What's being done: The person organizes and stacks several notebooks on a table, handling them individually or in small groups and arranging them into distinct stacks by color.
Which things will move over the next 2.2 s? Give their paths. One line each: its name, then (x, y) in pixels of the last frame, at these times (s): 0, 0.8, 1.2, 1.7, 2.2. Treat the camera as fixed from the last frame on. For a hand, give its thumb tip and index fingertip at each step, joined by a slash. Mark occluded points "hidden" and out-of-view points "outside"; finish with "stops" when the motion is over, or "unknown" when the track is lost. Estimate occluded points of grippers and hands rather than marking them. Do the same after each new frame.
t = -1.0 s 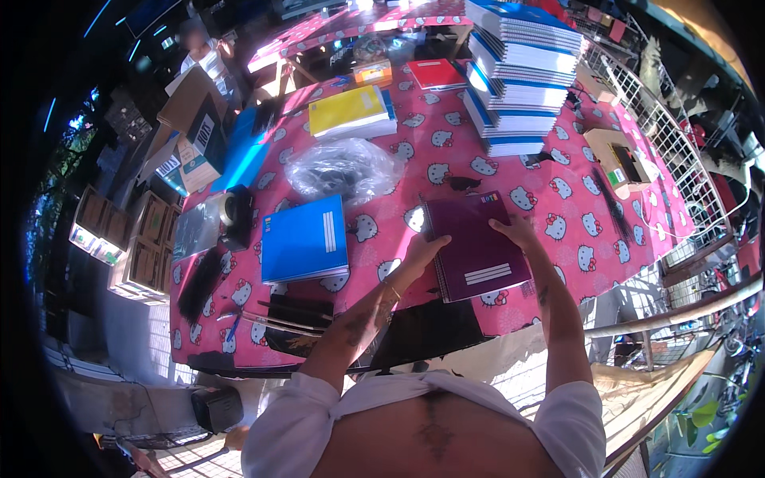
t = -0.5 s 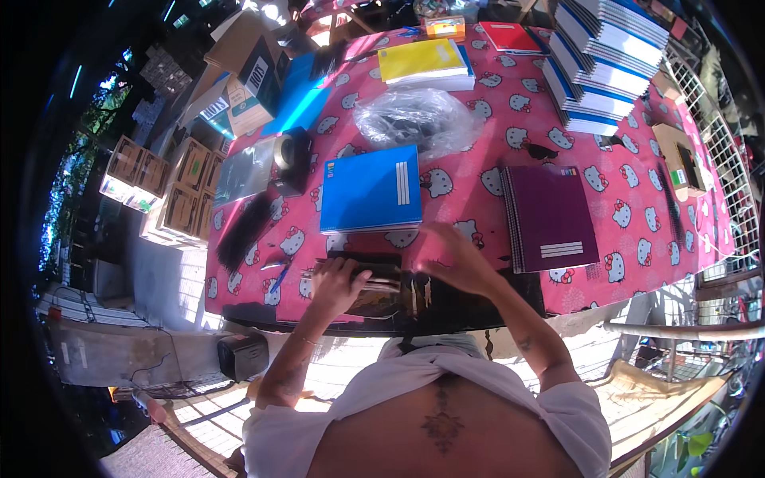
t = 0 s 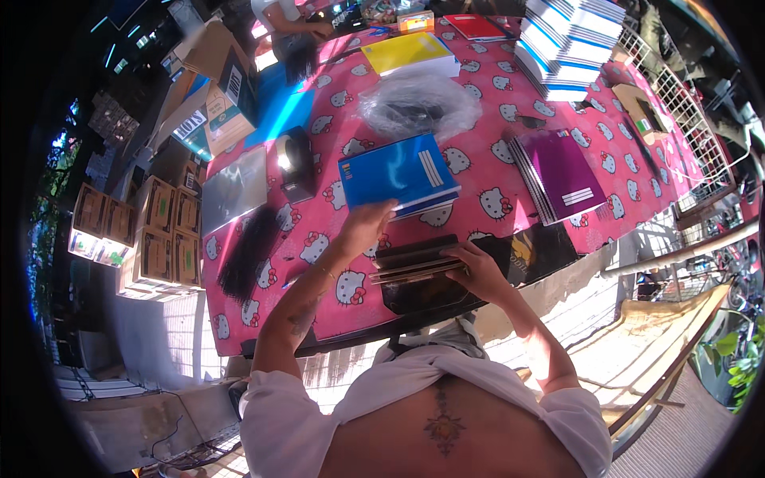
light blue notebook: (396, 174) (458, 236) (454, 240) (414, 252) (417, 252)
left hand: (389, 215)/(391, 203) (430, 248)/(430, 231) (419, 251)/(420, 239) (357, 277)/(349, 260) (267, 259)/(260, 251)
right hand: (449, 275)/(444, 251) (474, 250)/(474, 236) (464, 257)/(464, 243) (451, 264)/(459, 245) (461, 267)/(481, 233)

